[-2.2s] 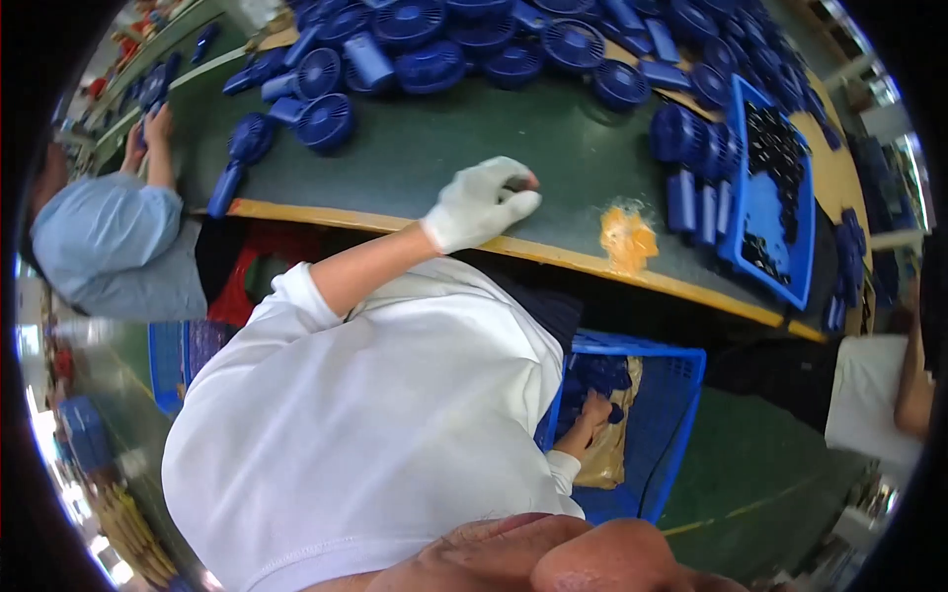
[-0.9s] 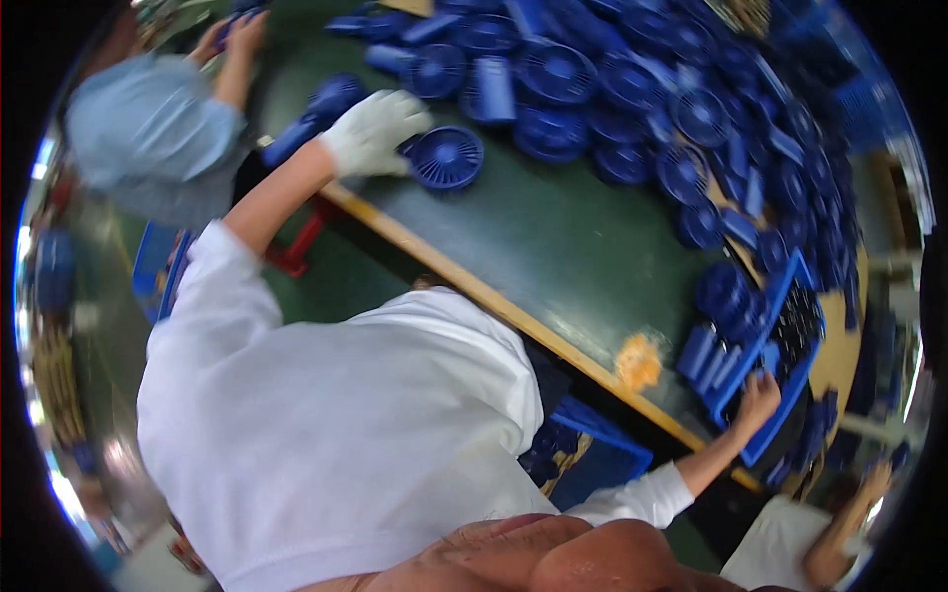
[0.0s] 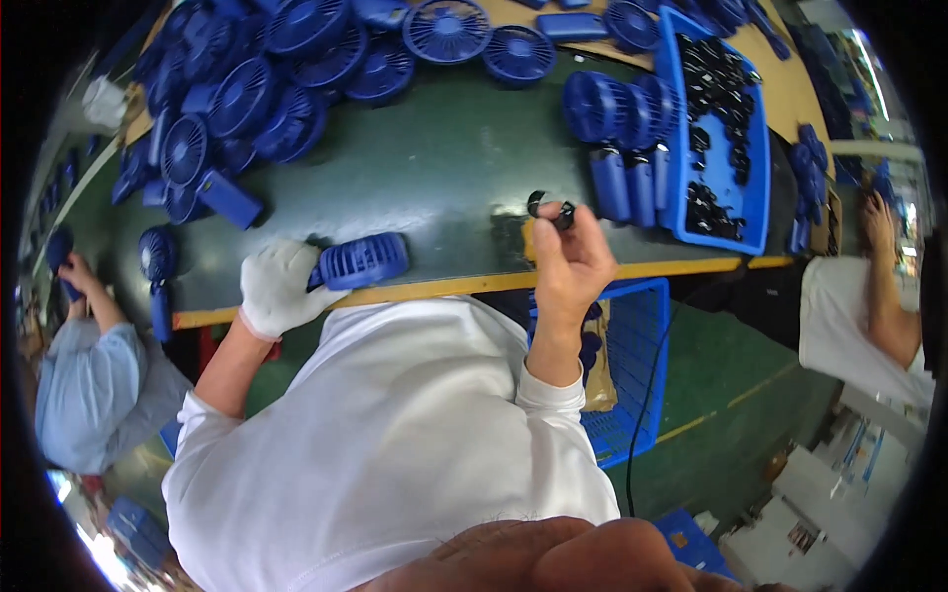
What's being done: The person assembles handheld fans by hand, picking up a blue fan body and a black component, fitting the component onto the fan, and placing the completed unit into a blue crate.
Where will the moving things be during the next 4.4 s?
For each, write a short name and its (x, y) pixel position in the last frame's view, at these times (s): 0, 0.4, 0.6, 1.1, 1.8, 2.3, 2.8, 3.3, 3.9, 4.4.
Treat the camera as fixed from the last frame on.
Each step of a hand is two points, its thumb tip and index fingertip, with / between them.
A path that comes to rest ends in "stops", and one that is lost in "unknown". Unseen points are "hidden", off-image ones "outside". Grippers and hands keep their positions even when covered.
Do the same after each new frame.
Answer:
blue handheld fan: (338, 266) (340, 194) (386, 194) (428, 196) (456, 211) (579, 174) (577, 152) stops
blue handheld fan: (159, 277) (159, 277) (159, 277) (159, 277) (159, 277) (163, 263) (160, 260) (199, 266) (301, 246) (276, 231)
black plastic clip: (550, 209) (432, 229) (401, 237) (407, 228) (511, 204) (584, 192) (582, 166) stops
black plastic clip: hidden hidden hidden hidden hidden hidden hidden (708, 147) (514, 222) (452, 233)
left hand: (341, 283)/(312, 267) (359, 228)/(374, 206) (394, 241)/(402, 229) (423, 239)/(422, 223) (417, 202)/(443, 245) (170, 264)/(142, 267) (164, 262)/(153, 272) (203, 270)/(176, 264) (297, 262)/(278, 236) (300, 249)/(289, 250)
right hand: (536, 224)/(551, 205) (437, 246)/(444, 224) (409, 257)/(417, 240) (456, 213)/(431, 218) (433, 225)/(446, 207) (561, 184)/(583, 179) (704, 157)/(714, 162) (707, 155)/(711, 139) (491, 233)/(496, 215) (448, 248)/(450, 232)

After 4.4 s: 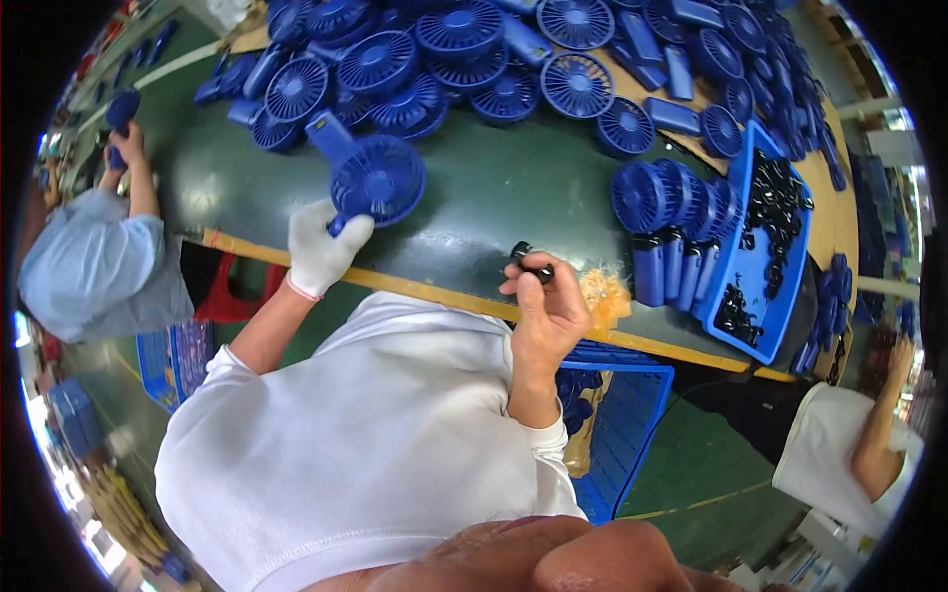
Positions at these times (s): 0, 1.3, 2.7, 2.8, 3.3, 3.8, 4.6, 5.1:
blue handheld fan: (363, 197) (513, 230) (618, 235) stops
blue handheld fan: (318, 121) (318, 121) (310, 166) (353, 169) (527, 189) (533, 206) (547, 231) (548, 241)
black plastic clip: (530, 262) (499, 234) (619, 246) stops
black plastic clip: hidden hidden hidden hidden (727, 266) (537, 245) (513, 251) (513, 259)
left hand: (376, 223)/(361, 220) (494, 225)/(491, 256) (286, 169)/(329, 167) (360, 200)/(377, 176) (533, 239)/(537, 226) (521, 231)/(510, 238) (534, 272)/(526, 256) (521, 287)/(523, 264)
right hand: (518, 274)/(524, 260) (512, 225)/(505, 231) (746, 226)/(743, 243) (747, 235)/(739, 252) (712, 269)/(737, 257) (508, 252)/(540, 249) (557, 275)/(531, 247) (582, 277)/(552, 236)

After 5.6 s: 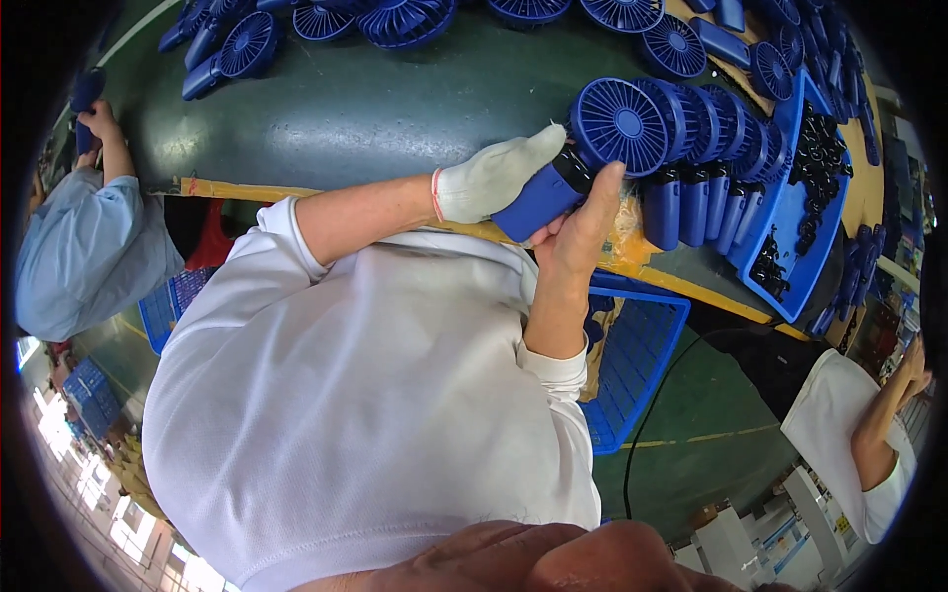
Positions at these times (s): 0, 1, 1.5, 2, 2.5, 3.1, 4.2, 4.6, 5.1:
blue handheld fan: (690, 160) (690, 160) (662, 202) (584, 335) hidden hidden hidden hidden hidden
blue handheld fan: (659, 169) (659, 169) (647, 222) (584, 345) hidden hidden hidden hidden hidden
blue handheld fan: (582, 160) (619, 177) (581, 227) (577, 351) hidden hidden hidden hidden hidden
blue handheld fan: (610, 4) (610, 4) (610, 4) (610, 4) outside (600, 110) (511, 180) (558, 90) (581, 124)
black plastic clip: (693, 173) (672, 211) (661, 230) hidden hidden hidden hidden hidden hidden
black plastic clip: (661, 176) (661, 176) (636, 235) hidden hidden hidden hidden hidden hidden
black plastic clip: (573, 169) (623, 199) (584, 248) hidden hidden hidden hidden hidden hidden
black plastic clip: hidden hidden hidden hidden hidden hidden (673, 215) (621, 197) (550, 147)
left hand: (558, 128)/(574, 173) (502, 176)/(516, 146) (500, 184)/(512, 148) (509, 209)/(520, 179) (553, 12)/outside (551, 156)/(609, 101) (496, 212)/(466, 172) (559, 130)/(569, 137) (572, 171)/(555, 158)
right hand: (622, 165)/(553, 150) (603, 207)/(638, 196) (575, 253)/(603, 246) (563, 338)/(562, 344) (585, 312)/(580, 317) (768, 220)/(771, 224) (649, 234)/(679, 214) (609, 209)/(620, 193) (596, 174)/(565, 169)

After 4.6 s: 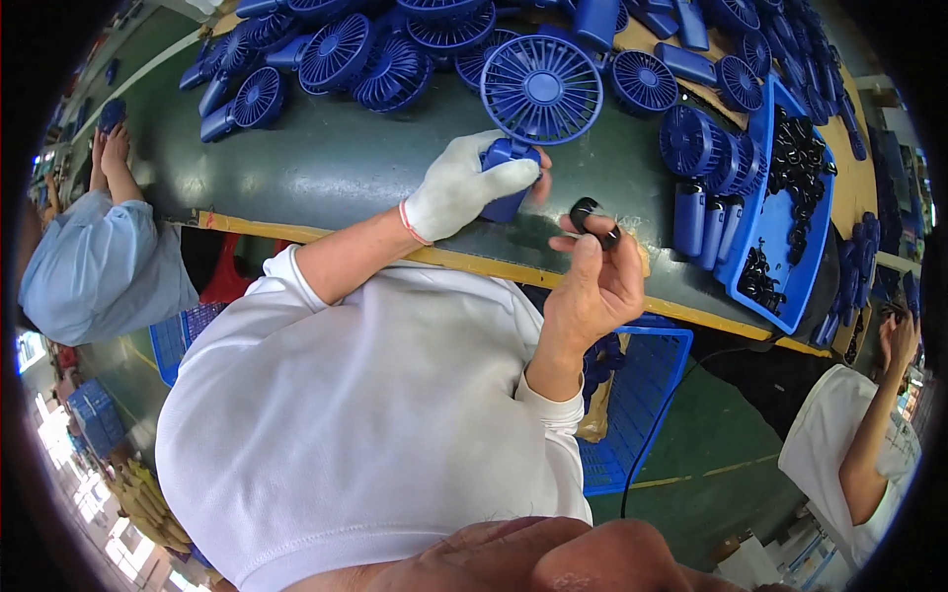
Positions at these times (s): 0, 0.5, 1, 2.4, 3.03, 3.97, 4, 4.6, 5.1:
blue handheld fan: (526, 129) (553, 158) (561, 173) (666, 203) stops
blue handheld fan: (624, 73) (624, 73) (624, 73) (592, 108) (513, 218) (523, 151) (524, 140) (512, 125) (532, 151)
black plastic clip: (594, 222) (528, 183) (560, 177) (666, 219) stops
black plastic clip: hidden hidden hidden hidden hidden (590, 239) (588, 232) (499, 145) (508, 174)
left hand: (529, 165)/(542, 172) (546, 203)/(532, 193) (543, 143)/(549, 217) (582, 148)/(576, 98) (495, 249)/(512, 181) (519, 186)/(501, 186) (520, 165)/(513, 181) (518, 153)/(508, 182) (521, 197)/(508, 201)
right hand: (581, 234)/(591, 218) (570, 204)/(543, 203) (602, 185)/(548, 198) (773, 194)/(780, 192) (775, 206)/(776, 215) (591, 234)/(599, 226) (587, 231)/(596, 221) (481, 190)/(495, 171) (555, 185)/(521, 170)

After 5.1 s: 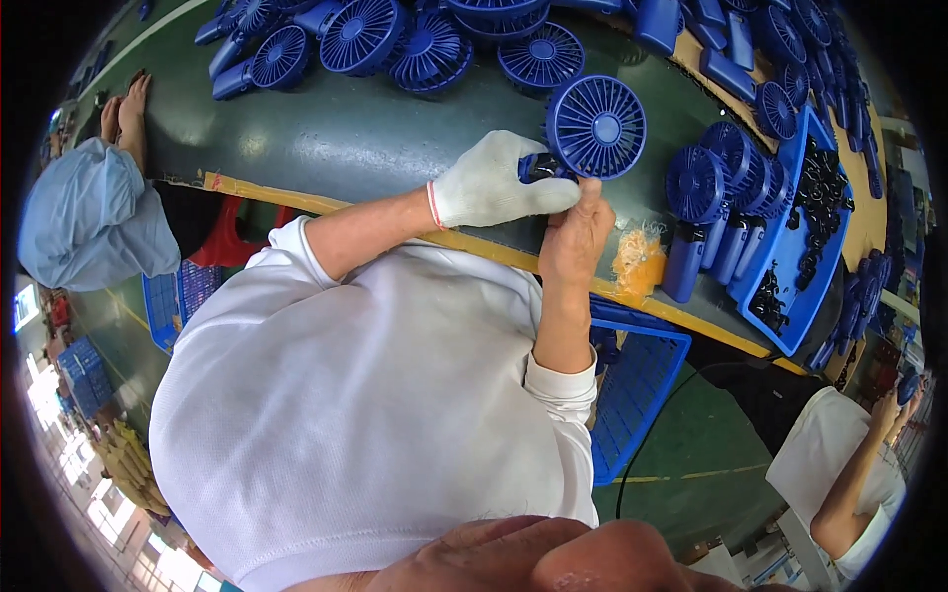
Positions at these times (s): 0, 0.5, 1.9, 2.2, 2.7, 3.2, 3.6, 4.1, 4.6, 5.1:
blue handheld fan: (692, 219) (692, 219) (692, 219) (690, 169) (663, 279) (577, 365) hidden hidden hidden hidden
blue handheld fan: (572, 147) (579, 166) (663, 185) (648, 153) (606, 264) (559, 366) hidden hidden hidden hidden
blue handheld fan: (336, 27) (336, 27) (336, 27) (336, 27) (336, 27) (336, 27) (336, 27) (336, 27) (318, 85) (506, 189)
blue handheld fan: (723, 194) (723, 194) (723, 194) (720, 177) (693, 282) (590, 364) hidden hidden hidden hidden
black plastic clip: (690, 232) (690, 232) hidden hidden (651, 292) hidden hidden hidden hidden hidden
black plastic clip: (544, 166) (551, 168) (667, 202) (653, 172) (608, 282) hidden hidden hidden hidden hidden
left hand: (555, 192)/(540, 194) (567, 186)/(556, 212) (537, 242)/(548, 216) (517, 239)/(530, 212) (493, 220)/(515, 200) (505, 235)/(515, 216) (519, 260)/(533, 229) (292, 94)/(261, 58) (330, 117)/(307, 64) (486, 216)/(485, 172)
right hand: (591, 184)/(554, 162) (612, 183)/(545, 162) (652, 207)/(683, 203) (633, 180)/(677, 162) (595, 290)/(636, 286) (559, 357)/(569, 370) (586, 342)/(586, 348) (576, 320)/(581, 312) (787, 238)/(798, 233) (789, 265)/(797, 252)

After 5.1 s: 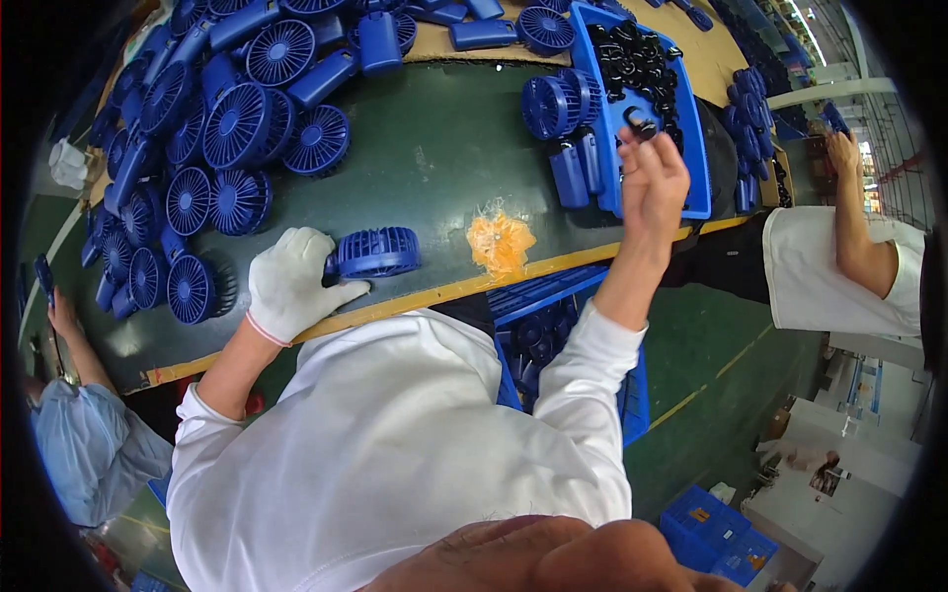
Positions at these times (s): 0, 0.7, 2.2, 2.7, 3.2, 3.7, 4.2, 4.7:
blue handheld fan: (348, 259) (328, 206) (505, 162) (531, 142) stops
blue handheld fan: (234, 111) (234, 111) (234, 111) (234, 111) (277, 87) (395, 257) (392, 268) (351, 210)
black plastic clip: (640, 123) (476, 221) hidden (534, 151) stops
black plastic clip: hidden hidden hidden hidden hidden (669, 120) (498, 225) (418, 253)
left hand: (353, 288)/(329, 255) (347, 240)/(358, 230) (262, 182)/(245, 115) (189, 106)/(229, 56) (245, 107)/(249, 78) (391, 293)/(374, 237) (394, 284)/(364, 260) (362, 247)/(375, 239)
right hand: (638, 145)/(639, 128) (463, 237)/(479, 221) (490, 176)/(518, 173) (611, 127)/(620, 128) (616, 102)/(613, 101) (660, 121)/(668, 127) (495, 232)/(500, 223) (416, 270)/(419, 249)

